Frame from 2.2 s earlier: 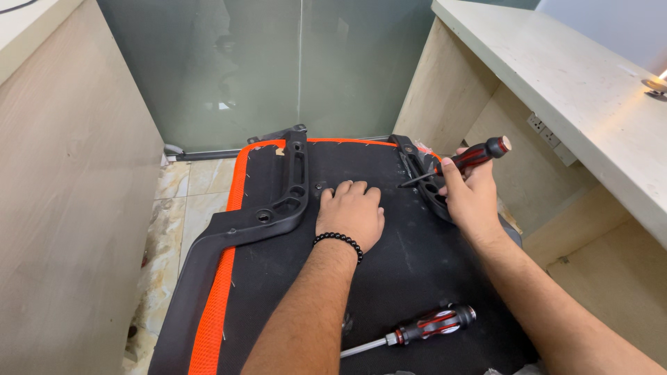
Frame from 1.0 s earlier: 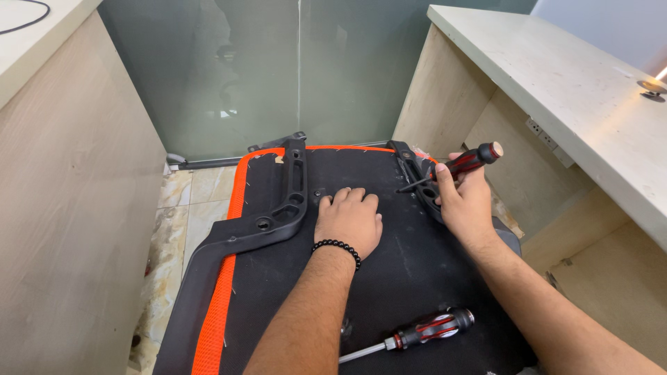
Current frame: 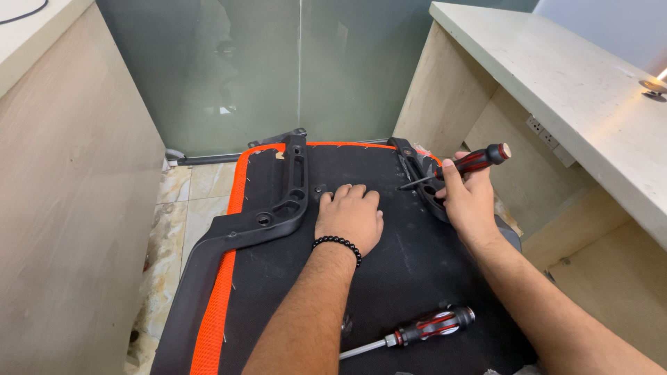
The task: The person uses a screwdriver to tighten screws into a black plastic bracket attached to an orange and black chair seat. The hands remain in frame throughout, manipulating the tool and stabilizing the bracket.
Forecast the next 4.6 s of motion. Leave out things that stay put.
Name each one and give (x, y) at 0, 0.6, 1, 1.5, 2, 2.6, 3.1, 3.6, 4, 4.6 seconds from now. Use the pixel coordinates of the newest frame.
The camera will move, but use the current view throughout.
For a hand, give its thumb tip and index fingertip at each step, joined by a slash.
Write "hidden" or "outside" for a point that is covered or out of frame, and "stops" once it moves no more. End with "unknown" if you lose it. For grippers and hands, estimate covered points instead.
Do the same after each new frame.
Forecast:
red and black screwdriver: (457, 168) (457, 168) (459, 167) (459, 169) (459, 169) (465, 167) (440, 177) (435, 173) stops
right hand: (447, 164)/(460, 158) (451, 170)/(459, 152) (453, 168)/(463, 154) (455, 167)/(465, 154) (456, 168)/(463, 153) (464, 155)/(464, 154) (442, 161)/(437, 162) (430, 171)/(449, 158) (425, 169)/(448, 144) (429, 170)/(450, 151)

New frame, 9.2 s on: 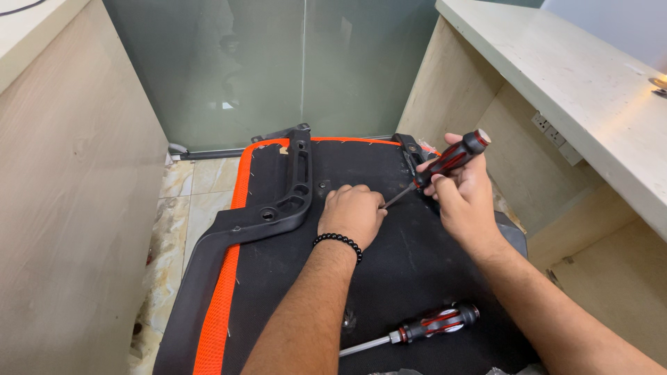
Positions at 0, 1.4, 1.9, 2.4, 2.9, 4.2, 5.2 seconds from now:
right hand: (439, 176)/(450, 139) (437, 170)/(448, 143) (434, 163)/(454, 143) (429, 166)/(449, 145) (425, 168)/(449, 143) (438, 171)/(447, 139) (438, 174)/(446, 138)

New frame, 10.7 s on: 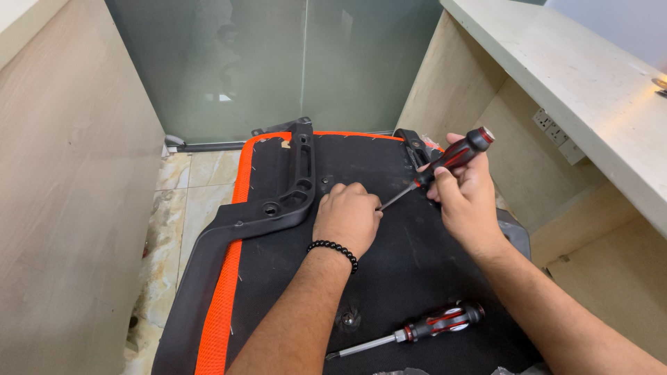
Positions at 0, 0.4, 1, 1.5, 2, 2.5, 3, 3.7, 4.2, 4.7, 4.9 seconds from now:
right hand: (440, 168)/(452, 139) (443, 159)/(445, 134) (429, 158)/(440, 141) (436, 164)/(452, 148) (434, 166)/(448, 151) (429, 169)/(443, 154) (432, 169)/(445, 152) (445, 172)/(447, 142) (443, 170)/(451, 138) (439, 168)/(449, 142) (427, 172)/(442, 153)

